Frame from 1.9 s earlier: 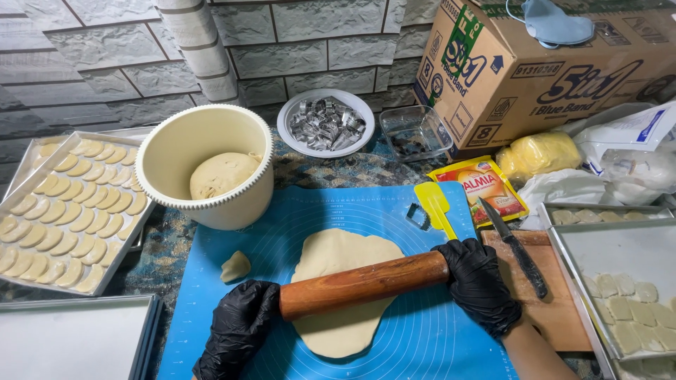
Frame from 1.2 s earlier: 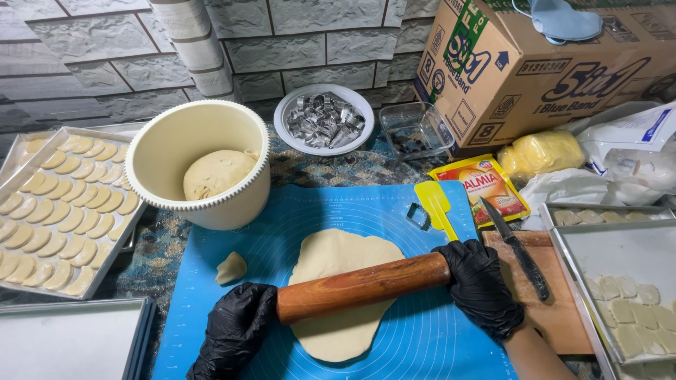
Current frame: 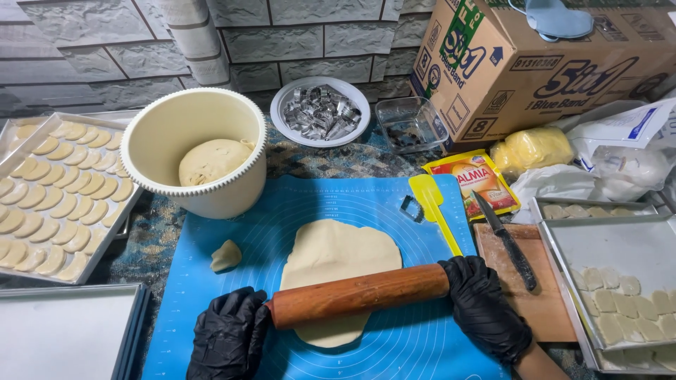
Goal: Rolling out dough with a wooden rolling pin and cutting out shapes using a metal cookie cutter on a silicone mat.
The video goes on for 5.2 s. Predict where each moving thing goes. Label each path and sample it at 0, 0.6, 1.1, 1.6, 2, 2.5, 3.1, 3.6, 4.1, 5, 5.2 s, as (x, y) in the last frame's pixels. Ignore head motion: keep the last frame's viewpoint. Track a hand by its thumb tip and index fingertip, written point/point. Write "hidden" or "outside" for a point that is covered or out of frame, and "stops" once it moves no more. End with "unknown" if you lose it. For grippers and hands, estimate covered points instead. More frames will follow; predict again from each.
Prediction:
wooden rolling pin: (359, 294) (356, 269) (360, 277) (358, 276) (362, 289) (355, 275) (355, 262) (368, 311) (373, 311) (454, 175) (450, 177)
left hand: (263, 310)/(263, 292) (266, 271)/(263, 280) (272, 256)/(277, 251) (276, 262)/(281, 267) (284, 291)/(286, 283) (280, 264)/(279, 260) (271, 228)/(280, 230) (306, 351)/(290, 306) (285, 337)/(291, 295) (338, 252)/(333, 234) (358, 253)/(356, 236)
right hand: (455, 286)/(442, 263) (439, 267)/(430, 243) (436, 255)/(426, 222) (426, 245)/(420, 223) (431, 263)/(421, 237) (427, 252)/(415, 227) (416, 222)/(416, 208) (431, 311)/(438, 277) (440, 319)/(450, 291) (445, 273)/(461, 274) (449, 266)/(462, 276)

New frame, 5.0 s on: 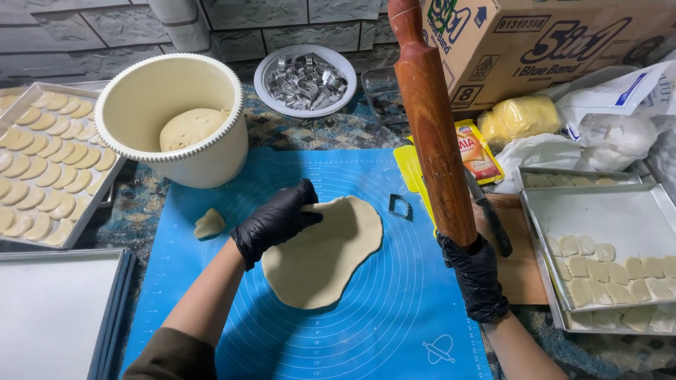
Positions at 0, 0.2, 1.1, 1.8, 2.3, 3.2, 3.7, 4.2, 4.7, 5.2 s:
wooden rolling pin: (436, 146) (432, 147) (428, 145) (417, 150) (428, 142) (329, 229) (322, 229) (330, 232) (327, 222) (324, 222)
flattened dough sheet: (321, 251) (322, 252) (319, 240) (323, 234) (330, 190) (324, 242) stops
left hand: (319, 222)/(314, 204) (334, 221)/(334, 205) (289, 277)/(280, 252) (302, 229)/(294, 215) (337, 189)/(317, 176) (185, 211)/(186, 190) (246, 213)/(245, 194) (261, 229)/(263, 203) (264, 201)/(270, 172) (257, 187)/(264, 172)
right hand: (423, 242)/(440, 243) (428, 235)/(441, 245) (436, 242)/(443, 243) (432, 244)/(439, 239) (453, 234)/(449, 240) (400, 262)/(408, 228) (383, 181)/(391, 173) (388, 184)/(392, 178) (390, 160)/(410, 139) (392, 164)/(412, 142)

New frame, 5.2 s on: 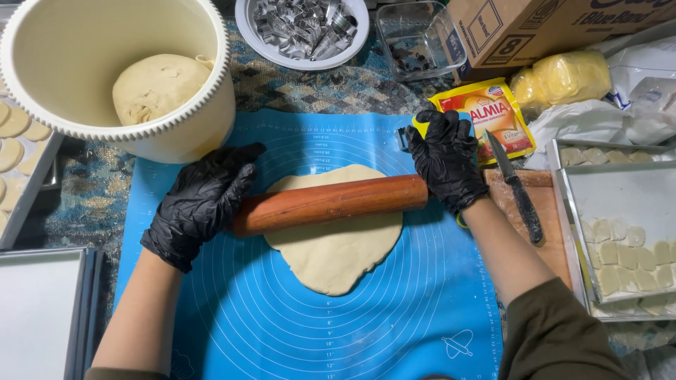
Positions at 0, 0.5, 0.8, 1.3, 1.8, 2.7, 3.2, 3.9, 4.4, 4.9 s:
wooden rolling pin: (331, 205) (342, 247) (334, 225) (342, 247) (336, 237) (342, 270) (333, 227) (341, 281) (334, 250) (343, 301)
left hand: (253, 172)/(259, 148) (246, 250)/(252, 198) (246, 211)/(247, 166) (254, 250)/(252, 204) (232, 186)/(235, 163) (216, 232)/(203, 200) (196, 174)/(193, 175) (212, 263)/(193, 214) (199, 213)/(167, 170) (218, 315)/(181, 258)
right hand: (407, 132)/(430, 105) (435, 203)/(434, 189) (427, 168)/(430, 152) (425, 207)/(434, 195) (437, 155)/(446, 135) (442, 216)/(450, 175) (438, 145)/(445, 124) (448, 230)/(452, 197) (434, 189)/(435, 178) (462, 258)/(464, 243)

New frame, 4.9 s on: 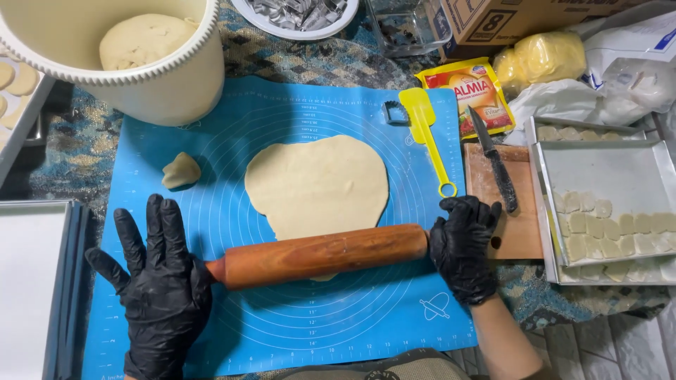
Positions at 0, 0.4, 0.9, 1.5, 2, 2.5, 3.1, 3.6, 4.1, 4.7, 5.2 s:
wooden rolling pin: (325, 255) (325, 254) (318, 207) (328, 272) (315, 180) (320, 221) (327, 249) stops
left hand: (203, 263)/(167, 204) (198, 260)/(160, 205) (189, 185)/(176, 139) (202, 295)/(202, 252) (163, 141)/(145, 114) (208, 222)/(204, 190) (217, 268)/(217, 247) stops
right hand: (441, 222)/(442, 207) (437, 219)/(436, 202) (415, 157)/(426, 140) (437, 236)/(440, 228) (413, 94)/(430, 74) (410, 164)/(419, 144) (393, 186)/(343, 192) (400, 165)/(346, 168) (400, 181)/(345, 186) (340, 182)/(346, 116) (340, 190)/(341, 123)

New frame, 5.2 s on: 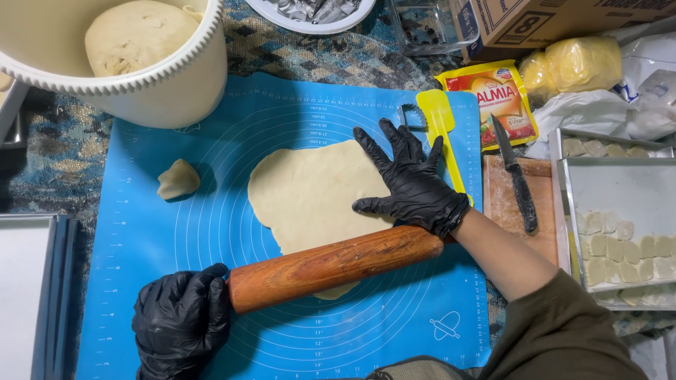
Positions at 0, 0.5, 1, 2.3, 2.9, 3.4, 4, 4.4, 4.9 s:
right hand: (353, 204)/(357, 131) (351, 195)/(355, 132) (352, 206)/(354, 138) (354, 197)/(356, 139) (365, 203)/(353, 189) (359, 203)/(350, 191) (358, 200)/(347, 189) (359, 204)/(355, 199) (361, 206)/(362, 207)

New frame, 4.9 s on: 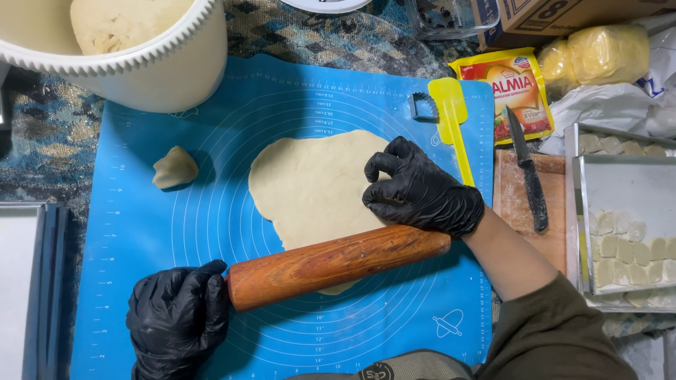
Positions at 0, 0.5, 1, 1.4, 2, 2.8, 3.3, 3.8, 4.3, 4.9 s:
wooden rolling pin: (338, 264) (337, 263) (338, 265) (337, 263) (336, 263) (336, 218) (332, 215) (338, 222) (339, 229) (342, 228)
left hand: (213, 281)/(217, 264) (213, 281)/(216, 264) (214, 282)/(216, 265) (213, 282)/(216, 266) (213, 280)/(214, 265) (214, 191)/(195, 139) (195, 169)/(161, 124) (196, 174)/(174, 127) (209, 195)/(193, 144) (215, 201)/(179, 146)
right hand: (366, 203)/(367, 204) (369, 201)/(361, 195) (371, 203)/(369, 201) (361, 200)/(367, 150) (354, 197)/(372, 132) (444, 135)/(452, 115) (449, 133)/(453, 120) (459, 153)/(461, 135) (453, 161)/(448, 151) (445, 160)/(448, 147)

